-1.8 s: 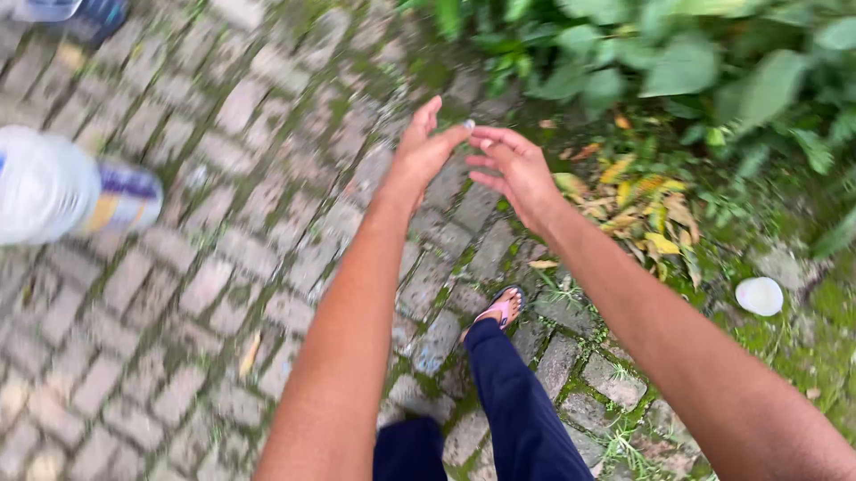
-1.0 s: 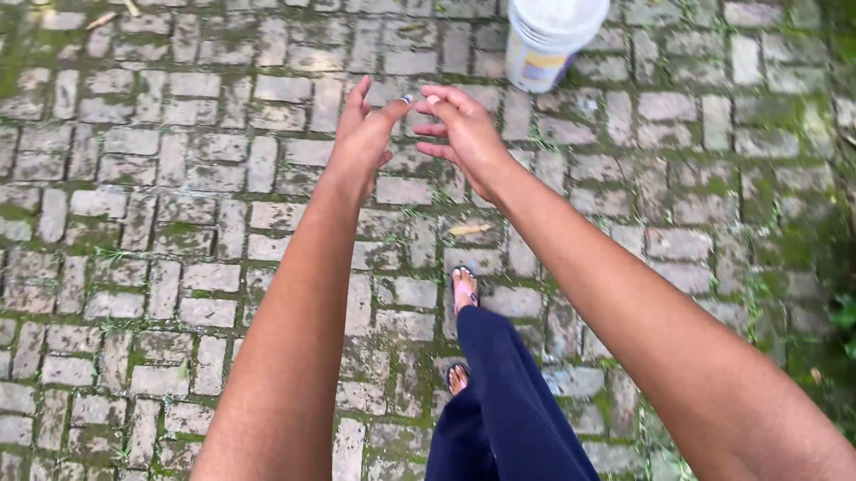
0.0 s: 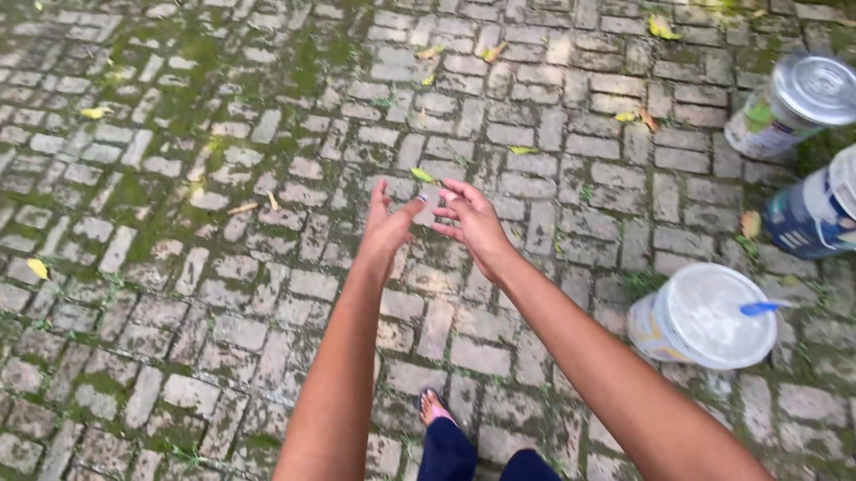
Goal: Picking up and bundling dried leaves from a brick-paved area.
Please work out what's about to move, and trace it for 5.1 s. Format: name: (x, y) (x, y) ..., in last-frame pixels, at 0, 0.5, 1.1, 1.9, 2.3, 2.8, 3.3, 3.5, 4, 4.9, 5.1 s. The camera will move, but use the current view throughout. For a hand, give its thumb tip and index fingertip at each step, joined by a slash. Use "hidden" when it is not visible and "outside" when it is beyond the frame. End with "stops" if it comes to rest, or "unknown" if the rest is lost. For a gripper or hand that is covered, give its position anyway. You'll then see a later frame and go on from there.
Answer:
long green leaf, bundled with leaves and weeds: (423, 175) (423, 175) (423, 175) (422, 174) (416, 140) (408, 152) (429, 153) (442, 153) (422, 155) (421, 150) (423, 147)
small yellow leaf scrap: hidden hidden hidden (437, 185) (437, 185) (439, 199) (433, 138) (442, 144) hidden hidden (427, 147)
spiky grass tuft: hidden hidden (464, 166) (464, 166) (464, 166) (464, 166) (464, 166) (464, 166) (460, 175) (480, 169) (459, 147)
left hand: (420, 201)/(379, 181) (445, 72)/(413, 70) (414, 132)/(401, 136) (421, 157)/(424, 163) (417, 127)/(420, 129) (413, 140)/(410, 142) (430, 143)/(437, 143) (437, 135)/(441, 141) (421, 132)/(425, 141) (428, 126)/(427, 140) (434, 129)/(430, 139)
right hand: (451, 196)/(444, 184) (476, 81)/(470, 78) (448, 150)/(446, 148) (456, 178)/(442, 184) (434, 153)/(425, 150) (450, 204)/(446, 203) (439, 147)/(441, 146) (445, 148)/(448, 150) (471, 179)/(469, 174) (486, 167)/(489, 173) (466, 149)/(465, 153)

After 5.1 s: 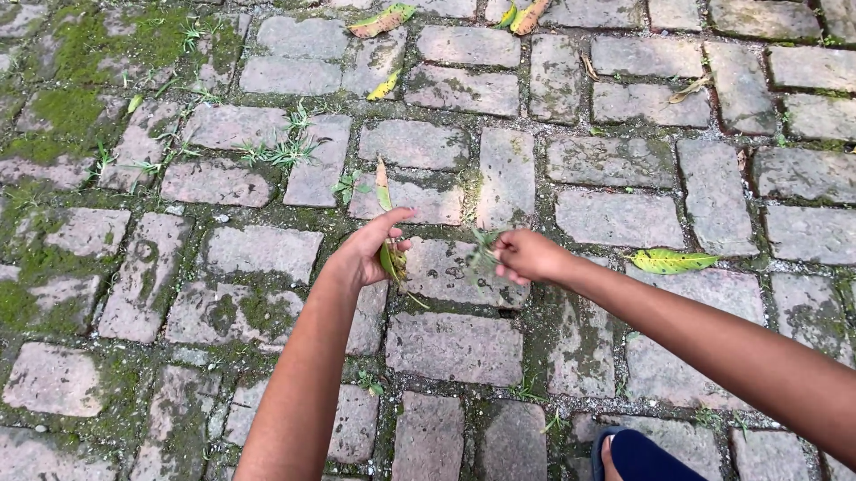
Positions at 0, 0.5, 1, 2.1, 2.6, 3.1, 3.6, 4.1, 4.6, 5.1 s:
long green leaf, bundled with leaves and weeds: (388, 262) (409, 232) (388, 227) (408, 237) (381, 216) (382, 214) (397, 151) (412, 102) (377, 127) (381, 194)
small yellow leaf scrap: (399, 265) (470, 303) (470, 303) hidden hidden hidden hidden hidden hidden hidden
spiky grass tuft: (481, 253) (417, 219) (375, 190) hidden hidden hidden hidden hidden hidden hidden
spotted yellow-green leaf: (673, 261) (673, 261) (673, 261) (673, 261) (654, 261) (681, 320) (671, 312) (539, 86) (370, 119) hidden
narrow orange and pale green leaf: (383, 184) (383, 184) (383, 184) (383, 184) (383, 184) (383, 184) (383, 184) (383, 184) (383, 184) (414, 196)
left hand: (410, 211)/(402, 230) (392, 200)/(415, 218) (386, 208)/(392, 205) (410, 215)/(422, 218) (396, 183)/(384, 195) (400, 186)/(394, 195) (419, 120)/(424, 130) (435, 61)/(430, 84) (370, 78)/(393, 104) (365, 145)/(373, 166)
right hand: (501, 255)/(498, 263) (435, 234)/(421, 223) (462, 246)/(459, 252) (426, 220)/(436, 220) (679, 271)/(654, 236) (718, 348)/(690, 315) (694, 340)/(685, 319) (530, 93)/(538, 77) (376, 106)/(380, 94) (430, 230)/(438, 216)

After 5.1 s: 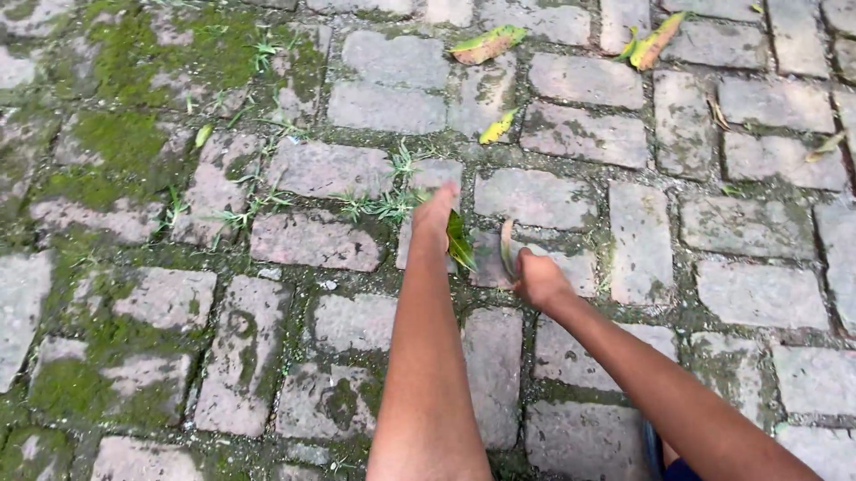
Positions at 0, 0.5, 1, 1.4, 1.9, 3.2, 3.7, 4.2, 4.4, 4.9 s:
long green leaf, bundled with leaves and weeds: (457, 238) (430, 229) (381, 241) (384, 242) (391, 240) stops
narrow orange and pale green leaf: (507, 249) (419, 189) hidden hidden hidden hidden hidden hidden hidden hidden
left hand: (445, 184)/(447, 203) (419, 201)/(434, 203) (361, 224)/(376, 223) (364, 225)/(375, 231) (372, 225)/(385, 230) (400, 229)/(406, 236) (395, 226)/(403, 237) (396, 239)/(406, 248) (385, 240)/(398, 249) (394, 232)/(405, 245)
right hand: (520, 284)/(526, 267) (451, 226)/(450, 227) (466, 272)/(438, 247) (458, 266)/(452, 262) (473, 244)/(445, 231) (468, 251)/(478, 248) (453, 270)/(450, 267) (497, 174)/(495, 177) (475, 235)/(469, 242) (455, 281)/(454, 265)

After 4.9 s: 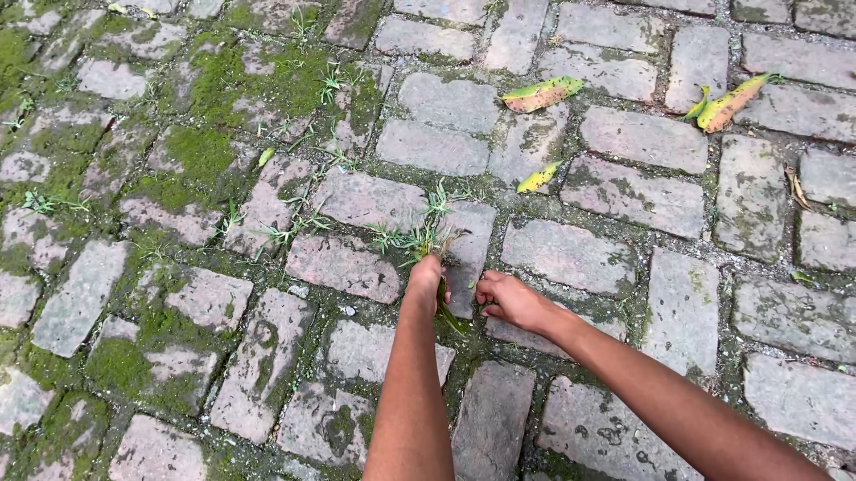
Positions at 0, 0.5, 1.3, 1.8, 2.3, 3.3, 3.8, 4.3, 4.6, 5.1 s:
long green leaf, bundled with leaves and weeds: (436, 265) (431, 266) (381, 257) (390, 253) (391, 253) (385, 251) (388, 251) (388, 254) (375, 250) (362, 255)
left hand: (435, 257)/(444, 271) (428, 260)/(439, 271) (384, 255)/(380, 263) (393, 252)/(388, 261) (396, 254)/(398, 263) (393, 252)/(403, 265) (394, 255)/(406, 268) (395, 256)/(404, 267) (379, 249)/(388, 258) (370, 250)/(377, 262)
right hand: (485, 316)/(486, 301) (540, 229)/(542, 241) (439, 270)/(427, 248) (444, 257)/(440, 249) (434, 253)/(439, 243) (445, 252)/(436, 226) (434, 251)/(439, 244) (430, 250)/(443, 248) (429, 300)/(429, 299) (427, 252)/(443, 236)

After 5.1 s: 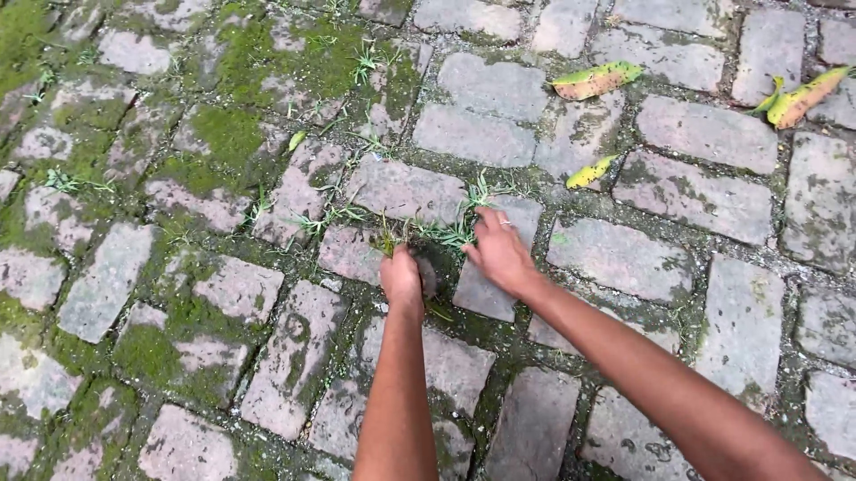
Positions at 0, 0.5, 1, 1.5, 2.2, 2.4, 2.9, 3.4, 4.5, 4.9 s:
long green leaf, bundled with leaves and weeds: (395, 250) (406, 250) (408, 247) (409, 247) (419, 244) (425, 247) (514, 248) (433, 243) (369, 234) (408, 221)
green weed sprigs: (453, 234) (438, 234) (445, 238) (458, 234) (466, 243) (472, 248) (484, 245) (497, 241) stops
left hand: (403, 245)/(409, 257) (413, 249)/(424, 261) (415, 248)/(424, 262) (416, 249)/(424, 258) (427, 246)/(436, 257) (431, 254)/(435, 258) (521, 247)/(513, 257) (439, 245)/(439, 258) (374, 233)/(386, 248) (415, 220)/(415, 233)
right hand: (465, 251)/(482, 235) (458, 262)/(455, 253) (468, 255)/(470, 251) (477, 258)/(467, 240) (480, 250)/(479, 249) (493, 265)/(496, 267) (546, 206)/(548, 206) (503, 216)/(484, 211) (424, 246)/(421, 239) (446, 246)/(452, 250)

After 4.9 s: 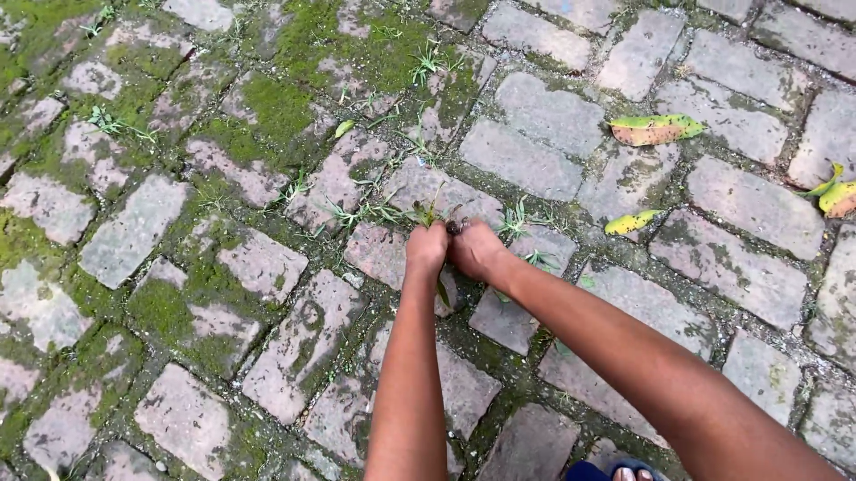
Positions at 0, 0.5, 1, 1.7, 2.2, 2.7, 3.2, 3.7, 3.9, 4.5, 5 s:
right hand: (463, 254)/(468, 258) (512, 220)/(507, 218) (524, 225)/(519, 204) (530, 217)/(540, 218) (503, 224)/(534, 215) (494, 270)/(503, 273) (534, 229)/(512, 207) (521, 221)/(515, 218) (520, 229)/(524, 233) (519, 226)/(510, 221) (504, 207)/(498, 203)

